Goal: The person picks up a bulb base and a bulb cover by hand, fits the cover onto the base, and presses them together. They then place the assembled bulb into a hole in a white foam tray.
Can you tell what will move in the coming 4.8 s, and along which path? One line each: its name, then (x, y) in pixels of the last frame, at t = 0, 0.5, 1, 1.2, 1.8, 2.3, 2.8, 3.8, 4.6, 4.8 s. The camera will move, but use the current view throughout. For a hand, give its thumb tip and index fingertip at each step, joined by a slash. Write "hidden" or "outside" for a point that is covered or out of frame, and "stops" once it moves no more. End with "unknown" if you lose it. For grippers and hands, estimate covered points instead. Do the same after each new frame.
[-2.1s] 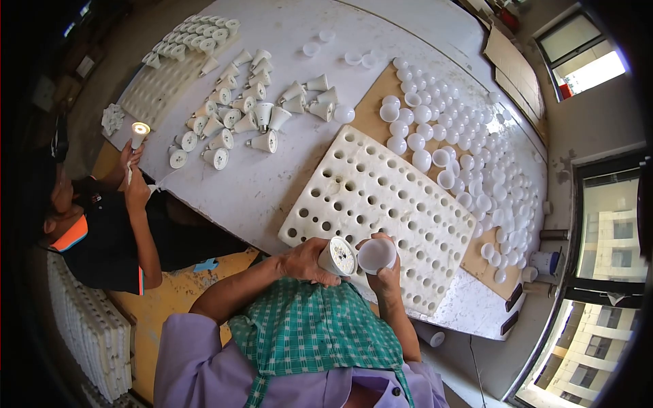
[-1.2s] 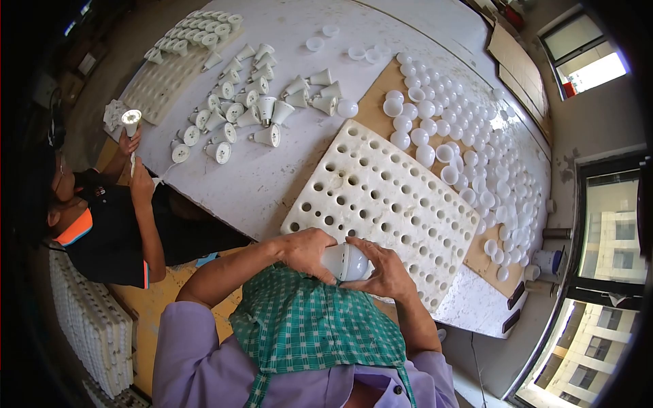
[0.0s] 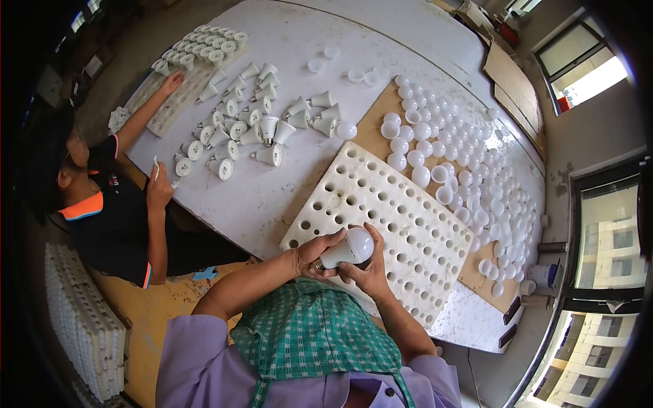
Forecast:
white bulb base: (335, 255) (330, 238) (351, 143) hidden hidden hidden hidden hidden hidden hidden
frosted bulb cover: (358, 245) (351, 230) (364, 141) (354, 141) stops
white bulb base: (268, 156) (268, 156) (268, 156) (268, 156) (274, 153) (288, 177) (337, 245) (318, 275) (322, 260) (338, 240)
frosted bulb cover: hidden hidden hidden hidden hidden (420, 209) (380, 243) (340, 277) (350, 250) (363, 230)
left hand: (340, 226)/(358, 259) (332, 217)/(341, 244) (301, 217)/(296, 205) (276, 195)/(270, 179) (268, 167)/(267, 150) (296, 192)/(297, 180) (341, 271)/(351, 253) (318, 298)/(318, 274) (329, 239)/(342, 268) (318, 227)/(330, 246)
right hand: (341, 263)/(364, 226) (338, 238)/(361, 209) (354, 147)/(371, 121) (354, 146)/(363, 123) (416, 178)/(430, 162) (437, 214)/(423, 193) (393, 257)/(382, 218) (325, 298)/(328, 252) (329, 277)/(355, 231) (347, 242)/(371, 211)

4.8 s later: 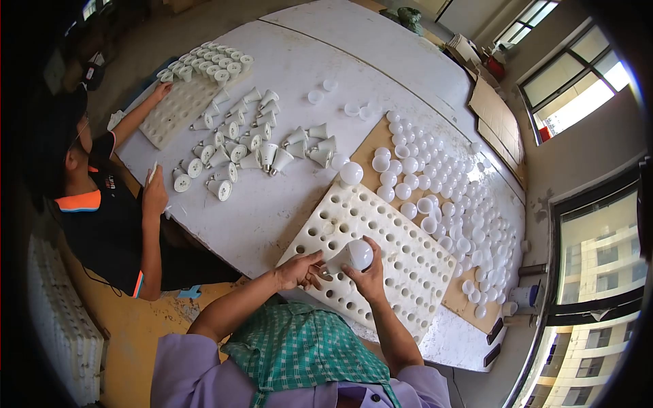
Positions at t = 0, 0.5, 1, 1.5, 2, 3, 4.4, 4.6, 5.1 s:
frosted bulb cover: (358, 255) (372, 185) stops
white bulb base: (282, 159) (282, 159) (282, 159) (282, 161) (286, 191) (314, 245) (320, 298) (323, 302) (326, 314)
frosted bulb cover: hidden hidden hidden hidden hidden hidden (348, 296) (342, 300) (342, 318)
left hand: (318, 251)/(327, 269) (286, 256)/(287, 257) (283, 178)/(273, 173) (282, 175)/(274, 171) (285, 204)/(277, 192) (328, 258)/(321, 247) (321, 321)/(321, 295) (321, 324)/(316, 298) (331, 336)/(322, 310)
right hand: (345, 266)/(367, 237) (366, 197)/(385, 175) (379, 281)/(394, 265) (375, 295)/(388, 283) (379, 294)/(392, 284) (459, 272)/(472, 269) (337, 325)/(344, 273) (330, 325)/(333, 277) (327, 325)/(332, 308)

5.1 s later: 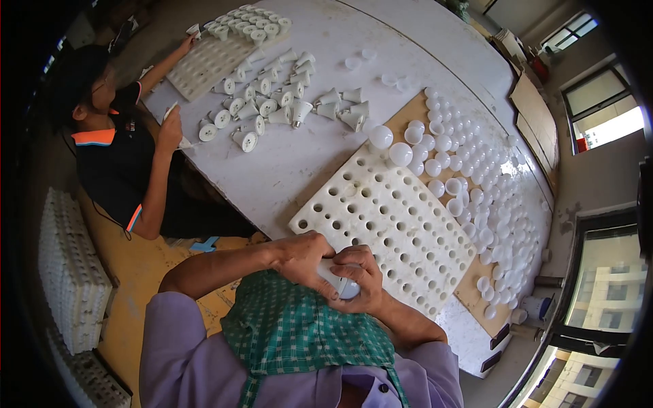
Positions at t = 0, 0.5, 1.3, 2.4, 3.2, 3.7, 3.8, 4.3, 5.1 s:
white bulb base: (329, 272) (338, 240) hidden hidden hidden hidden hidden hidden hidden
frosted bulb cover: (346, 283) (363, 234) (419, 172) stops
white bulb base: (245, 141) (245, 141) (245, 141) (253, 155) (350, 234) (345, 250) (344, 251) (339, 255) (336, 258)
frosted bulb cover: hidden hidden hidden (428, 235) (395, 246) (381, 253) (379, 254) (372, 258) (359, 262)
left hand: (328, 299)/(326, 270) (349, 223)/(351, 250) (307, 215)/(307, 217) (247, 156)/(249, 143) (343, 253)/(359, 241) (342, 273)/(351, 259) (340, 273)/(349, 260) (334, 278)/(344, 263) (333, 280)/(337, 264)
right hand: (327, 286)/(334, 266) (344, 255)/(371, 215) (421, 179)/(439, 165) (423, 247)/(436, 226) (394, 265)/(397, 224) (376, 273)/(377, 234) (374, 275)/(375, 235) (364, 280)/(367, 239) (344, 285)/(353, 239)

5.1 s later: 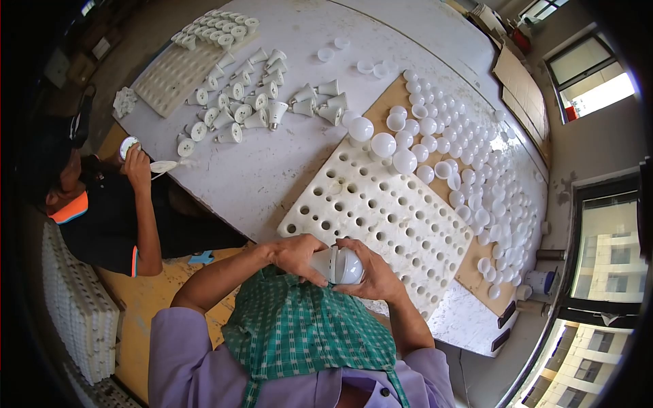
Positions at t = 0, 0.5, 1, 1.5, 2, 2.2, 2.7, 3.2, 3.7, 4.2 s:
white bulb base: (324, 264) (325, 273) (339, 284) (344, 260) (339, 261) (337, 262) (332, 260) (327, 258) (342, 238) hidden
frosted bulb cover: (348, 266) (343, 277) (363, 294) (362, 264) (354, 273) (352, 274) (344, 284) (356, 252) (361, 230) (427, 175)
left hand: (323, 287)/(327, 269) (328, 293)/(327, 274) (347, 314)/(328, 286) (352, 283)/(334, 256) (354, 280)/(344, 265) (352, 280)/(344, 266) (346, 282)/(330, 279) (350, 238)/(349, 265) (344, 214)/(354, 244) (321, 229)/(321, 235)
right hand: (336, 291)/(339, 243) (327, 289)/(331, 254) (338, 302)/(347, 283) (340, 277)/(364, 235) (338, 277)/(357, 241) (332, 279)/(349, 245) (329, 283)/(333, 261) (336, 269)/(358, 221) (345, 247)/(370, 211) (415, 184)/(441, 168)

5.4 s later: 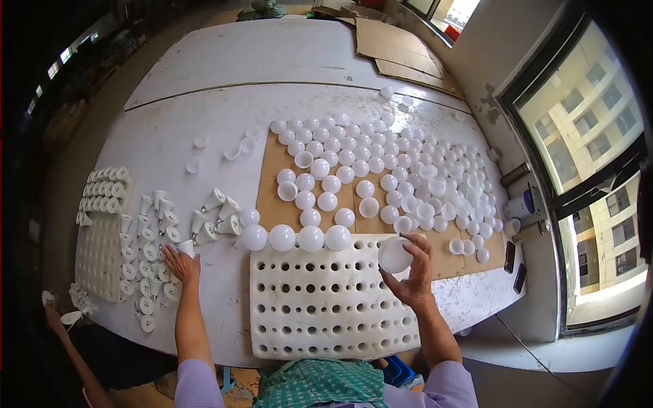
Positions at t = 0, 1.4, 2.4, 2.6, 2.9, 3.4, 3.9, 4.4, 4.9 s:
white bulb base: (186, 250) (286, 380) (290, 394) (295, 393) (292, 396) (300, 402) (298, 364) hidden hidden
frosted bulb cover: (395, 255) (323, 357) (316, 375) (315, 377) (312, 380) (323, 388) (314, 338) (361, 241) (364, 241)
left hand: (197, 256)/(180, 256) (306, 389)/(306, 367) (309, 401)/(300, 380) (309, 400)/(299, 380) (309, 403)/(299, 383) (320, 403)/(307, 387) (290, 346)/(314, 355) (286, 347)/(292, 348) (232, 336)/(224, 331)
right hand: (382, 271)/(404, 245) (337, 373)/(310, 335) (317, 395)/(297, 359) (316, 394)/(294, 366) (314, 395)/(290, 372) (313, 397)/(303, 390) (310, 361)/(311, 320) (359, 251)/(370, 225) (374, 215)/(374, 207)

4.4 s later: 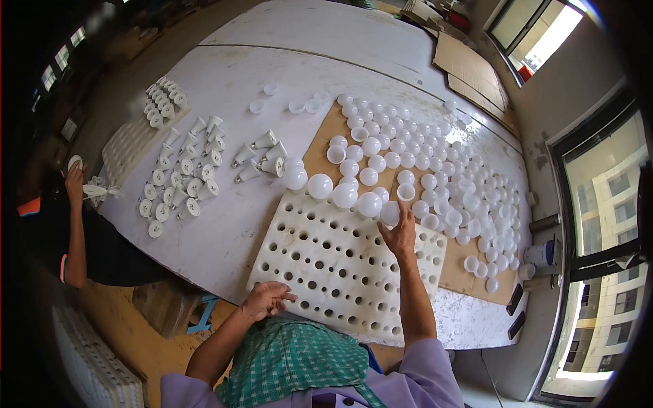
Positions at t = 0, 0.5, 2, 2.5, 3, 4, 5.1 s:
white bulb base: (207, 191) (207, 191) (213, 254) (261, 301) (274, 309) (272, 313) (278, 320)
frosted bulb cover: (406, 192) (406, 193) (316, 297) (315, 302) (326, 312) (322, 303) (294, 322)
left hand: (282, 287)/(288, 291) (235, 261)/(229, 255) (221, 266)/(220, 249) (271, 327)/(272, 299) (285, 334)/(283, 306) (278, 346)/(279, 308) (272, 345)/(268, 319)
right hand: (385, 222)/(404, 201) (407, 204)/(409, 196) (305, 335)/(339, 258) (305, 326)/(321, 274) (312, 336)/(336, 290) (311, 331)/(327, 270) (292, 344)/(283, 297)

